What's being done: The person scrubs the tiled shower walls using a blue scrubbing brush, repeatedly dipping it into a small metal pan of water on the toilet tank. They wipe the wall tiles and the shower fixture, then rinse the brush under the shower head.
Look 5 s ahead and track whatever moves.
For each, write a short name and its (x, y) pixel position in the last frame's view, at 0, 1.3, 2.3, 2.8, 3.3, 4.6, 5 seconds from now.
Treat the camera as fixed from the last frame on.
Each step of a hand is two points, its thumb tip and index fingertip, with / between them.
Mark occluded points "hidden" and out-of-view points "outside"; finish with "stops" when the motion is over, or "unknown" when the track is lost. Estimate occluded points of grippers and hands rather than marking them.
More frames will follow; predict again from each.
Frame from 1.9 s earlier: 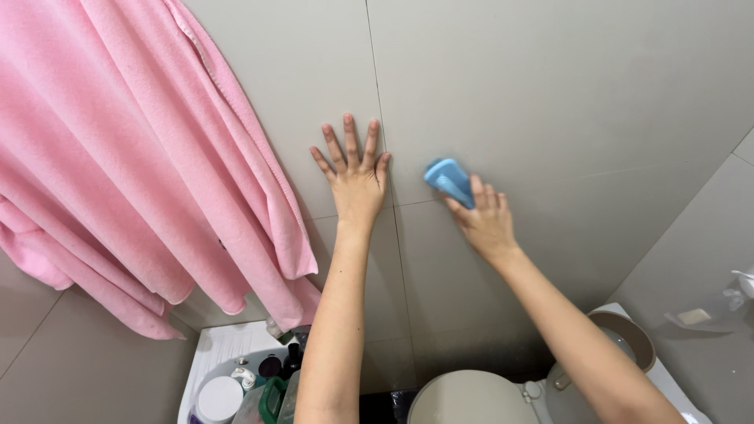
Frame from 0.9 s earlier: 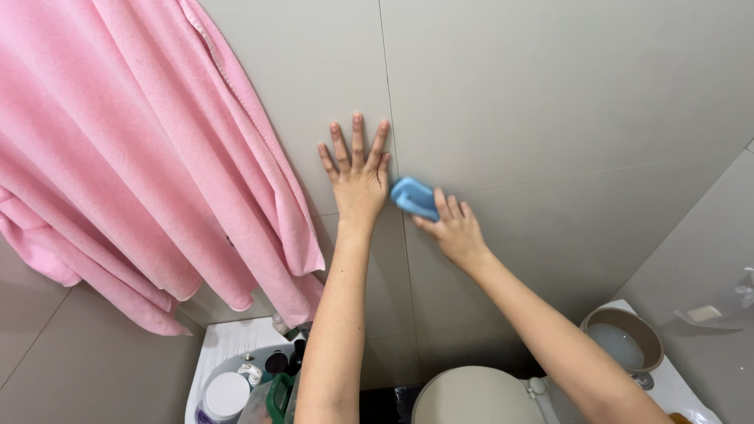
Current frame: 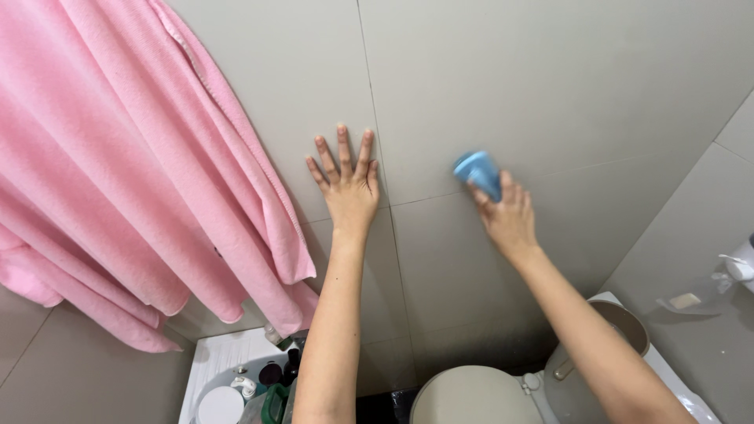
blue scrubbing brush: (481, 177) (521, 177) (538, 179) (522, 179) (456, 219) (295, 103) (342, 130)
left hand: (374, 160)/(370, 132) (427, 159)/(410, 124) (424, 161)/(411, 128) (418, 190)/(416, 158) (443, 218)/(446, 199) (321, 117)/(294, 86) (348, 139)/(343, 106)
right hand: (478, 201)/(468, 179) (505, 199)/(513, 173) (516, 199)/(537, 171) (505, 195)/(525, 163) (470, 220)/(460, 208) (440, 106)/(440, 66) (440, 108)/(439, 70)

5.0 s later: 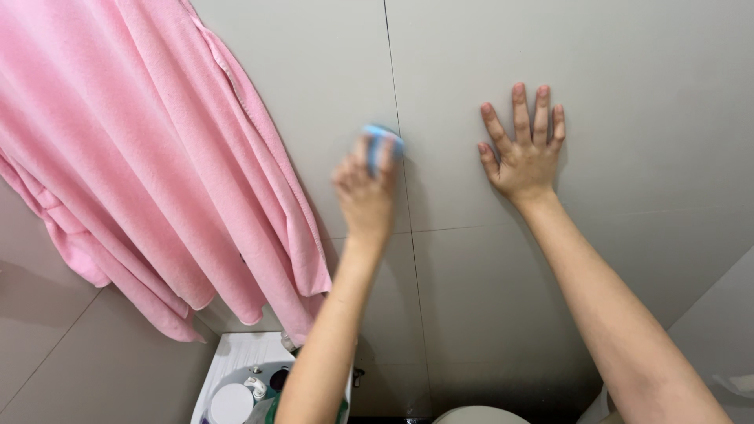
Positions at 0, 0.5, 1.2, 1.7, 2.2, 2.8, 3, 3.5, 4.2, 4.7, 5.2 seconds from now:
blue scrubbing brush: (381, 151) (409, 144) (375, 95) (407, 84) (380, 21) outside (345, 5) (327, 14) outside outside (500, 83)
left hand: (386, 159)/(384, 130) (404, 158)/(418, 122) (381, 102)/(377, 68) (396, 104)/(417, 59) (380, 62)/(381, 4) outside (366, 23)/outside (351, 26)/outside outside outside (490, 112)/(537, 58)
right hand: (482, 140)/(484, 102) (482, 140)/(485, 102) (482, 140)/(484, 104) (482, 141)/(484, 105) (484, 143)/(485, 108) (484, 143)/(486, 107) (484, 143)/(486, 107) (482, 143)/(484, 108) (487, 145)/(489, 109) (489, 145)/(490, 110) (528, 184)/(528, 160)

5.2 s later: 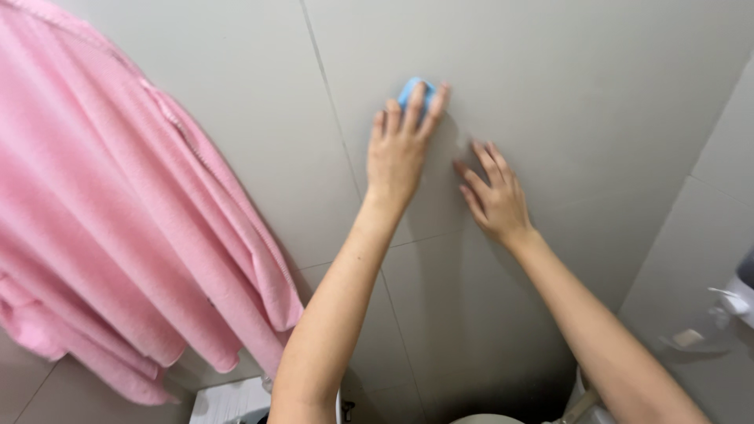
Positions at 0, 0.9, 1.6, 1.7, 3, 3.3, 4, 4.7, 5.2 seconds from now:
blue scrubbing brush: (415, 104) (424, 148) (428, 221) (444, 244) (517, 174) (517, 154) (488, 210) (512, 212) (491, 231)
left hand: (414, 130)/(440, 79) (426, 160)/(466, 120) (432, 235)/(424, 204) (447, 237)/(424, 209) (408, 190)/(398, 158) (402, 188)/(390, 160) stops
right hand: (463, 188)/(458, 166) (523, 252)/(520, 242) (504, 265)/(498, 255) (492, 263)/(483, 252) (490, 199)/(513, 160) (490, 175)/(512, 139) (471, 227)/(471, 204) (491, 228)/(493, 206) (480, 248)/(480, 227)

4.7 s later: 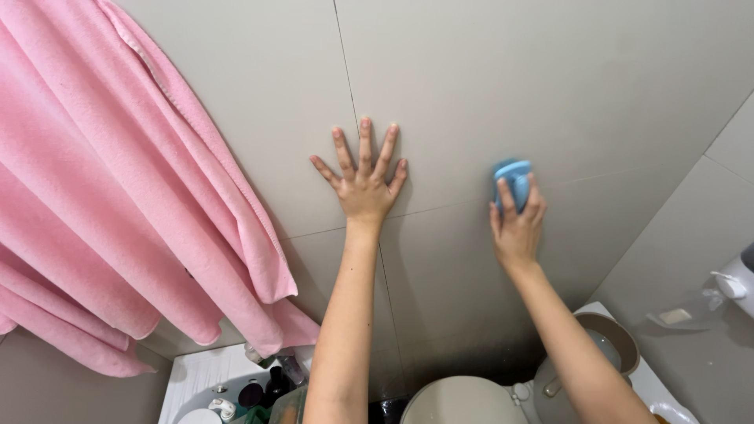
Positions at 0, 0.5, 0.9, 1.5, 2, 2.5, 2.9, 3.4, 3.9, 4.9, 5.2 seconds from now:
blue scrubbing brush: (512, 187) (489, 206) (497, 192) (511, 187) (521, 202) (493, 223) (431, 235) (462, 217) (532, 205) (584, 197) (594, 177)
right hand: (488, 203)/(495, 180) (475, 222)/(478, 201) (476, 212)/(487, 188) (489, 209)/(500, 187) (496, 219)/(510, 197) (476, 239)/(479, 218) (441, 257)/(423, 234) (452, 238)/(452, 216) (505, 224)/(523, 199) (557, 212)/(591, 180) (566, 198)/(602, 166)

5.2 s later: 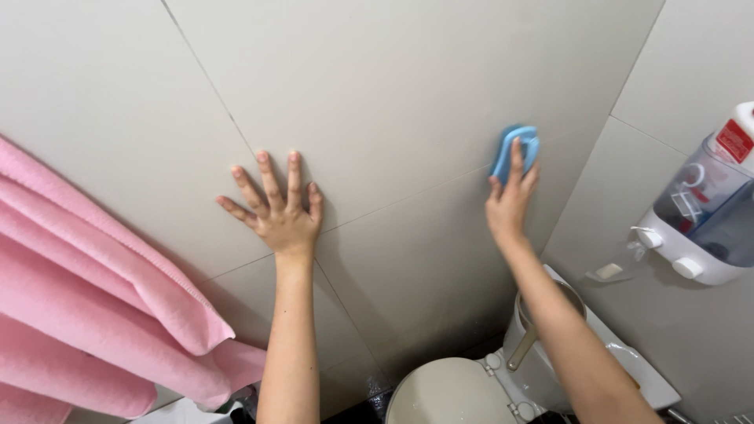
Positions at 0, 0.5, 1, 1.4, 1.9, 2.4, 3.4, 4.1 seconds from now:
blue scrubbing brush: (516, 154) (551, 147) (559, 141) (520, 148) (559, 110) (580, 140) (540, 185) (465, 309)
left hand: (308, 182)/(293, 152) (305, 183)/(291, 152) (301, 186)/(287, 155) (333, 171)/(324, 142) (473, 116)/(490, 73) (477, 112)/(499, 68) (478, 114)/(502, 69) (445, 300)/(442, 294)
right hand: (496, 179)/(520, 143) (524, 171)/(554, 133) (533, 162)/(566, 121) (502, 171)/(523, 132) (533, 141)/(566, 95) (553, 158)/(589, 115) (525, 203)/(550, 161) (480, 316)/(470, 300)

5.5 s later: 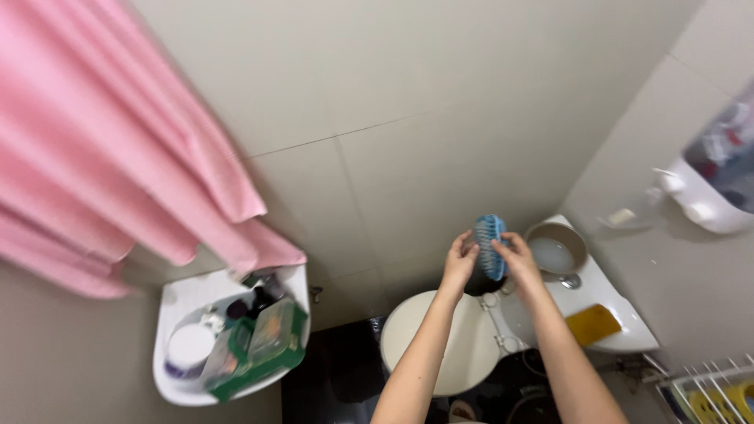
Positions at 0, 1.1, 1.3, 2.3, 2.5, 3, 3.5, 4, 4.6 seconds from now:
blue scrubbing brush: (490, 246) (540, 248) (534, 249) (641, 235) (689, 243) outside outside outside outside
left hand: (475, 244)/(471, 231) (501, 287)/(512, 271) (501, 288)/(511, 272) (579, 241)/(574, 235) (648, 228)/(632, 224) outside outside outside outside
right hand: (494, 243)/(496, 237) (537, 268)/(530, 265) (540, 264)/(526, 256) (633, 267)/(618, 241) (653, 280)/(652, 253) outside unknown

